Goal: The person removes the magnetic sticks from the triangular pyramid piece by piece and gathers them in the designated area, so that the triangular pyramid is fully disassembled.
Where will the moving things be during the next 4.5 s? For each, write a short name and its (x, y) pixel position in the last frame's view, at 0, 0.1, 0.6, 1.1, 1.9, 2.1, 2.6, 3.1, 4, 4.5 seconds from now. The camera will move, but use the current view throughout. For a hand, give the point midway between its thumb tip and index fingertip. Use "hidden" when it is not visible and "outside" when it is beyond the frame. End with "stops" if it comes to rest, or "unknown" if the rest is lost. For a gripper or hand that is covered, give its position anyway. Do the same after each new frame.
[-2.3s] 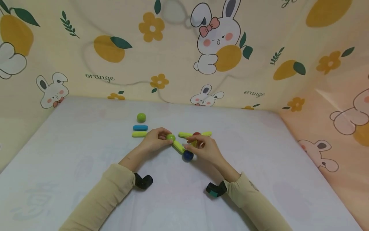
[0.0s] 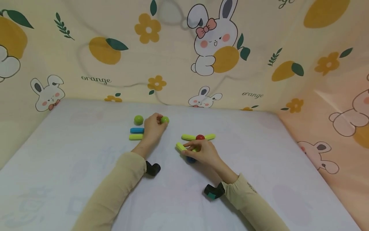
yellow-green magnetic stick: (181, 148) (181, 148) (181, 148) (182, 149) (181, 149) (179, 149) (173, 148) (168, 149) (167, 150) (152, 150)
dark blue magnetic ball: (191, 159) (191, 159) (191, 159) (192, 157) (189, 157) (188, 156) (185, 152) (181, 149) stops
yellow-green magnetic stick: (195, 150) (196, 150) (195, 150) (195, 151) (193, 151) (194, 151) (193, 148) (189, 147) stops
yellow-green magnetic stick: (210, 137) (210, 137) (210, 137) (210, 137) (210, 137) (210, 139) (214, 144) stops
left hand: (168, 120) (168, 120) (167, 122) (167, 125) (181, 145) (181, 145) (173, 146) (168, 148) (166, 149) (152, 149)

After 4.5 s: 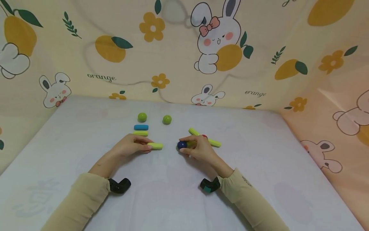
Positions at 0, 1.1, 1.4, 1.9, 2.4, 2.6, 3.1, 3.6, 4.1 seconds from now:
yellow-green magnetic stick: (156, 146) (140, 136) (139, 135) (139, 135) hidden hidden hidden (138, 135) (138, 135)
left hand: (155, 146) (141, 136) (139, 135) (138, 132) (148, 131) (153, 132) (161, 134) (168, 136) (173, 139)
right hand: (183, 146) (183, 145) (183, 145) (184, 145) (187, 142) (193, 140) (197, 141) stops

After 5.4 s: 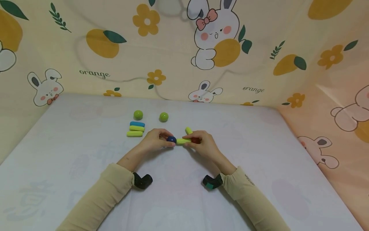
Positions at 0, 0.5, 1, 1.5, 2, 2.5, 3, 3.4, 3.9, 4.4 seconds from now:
dark blue magnetic ball: (172, 141) (171, 140) (171, 140) (169, 137) (168, 128) (166, 125) stops
left hand: (177, 140) (177, 140) (175, 138) (172, 136) (171, 127) (170, 123) (169, 124) (168, 126) (166, 126) (165, 129)
right hand: (187, 141) (187, 141) (187, 140) (194, 141) (194, 141) (194, 141) (194, 142) (194, 143) (197, 140) (201, 141)

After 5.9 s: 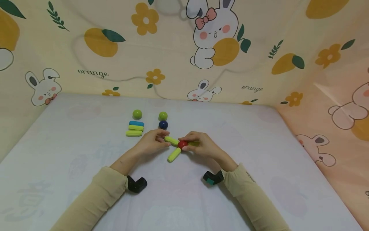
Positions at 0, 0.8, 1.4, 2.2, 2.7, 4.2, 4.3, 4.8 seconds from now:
yellow-green magnetic stick: (171, 140) (171, 142) (170, 143) (168, 143) (166, 143) (141, 142) (140, 142) (135, 141)
left hand: (173, 139) (172, 142) (173, 143) (170, 143) (168, 143) (144, 142) (143, 142) (137, 141)

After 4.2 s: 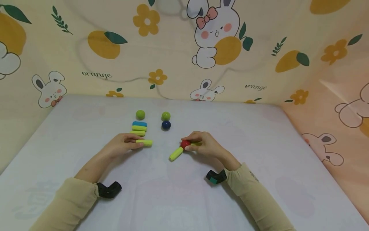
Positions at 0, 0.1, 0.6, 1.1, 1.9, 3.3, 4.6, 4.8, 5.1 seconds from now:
yellow-green magnetic stick: (144, 142) (143, 142) (138, 141) (136, 139) (136, 138) stops
yellow-green magnetic stick: (197, 143) (197, 144) (197, 144) (197, 144) (196, 144) (194, 146) hidden hidden (196, 154)
left hand: (147, 142) (146, 142) (140, 141) (139, 140) (137, 138) (144, 133) (166, 143) (167, 144) (169, 145)

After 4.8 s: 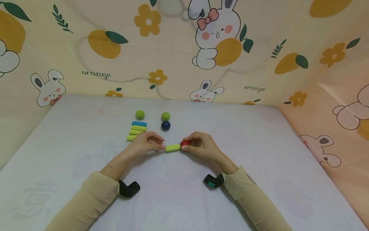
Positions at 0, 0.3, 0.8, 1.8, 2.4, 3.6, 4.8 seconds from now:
yellow-green magnetic stick: (172, 148) (172, 148) (172, 147) (172, 145) (172, 145) (159, 146) (142, 142)
yellow-green magnetic stick: hidden (196, 154) (196, 154) hidden (193, 147) stops
left hand: (167, 144) (169, 146) (173, 147) (175, 144) (175, 145) (162, 145) (143, 141)

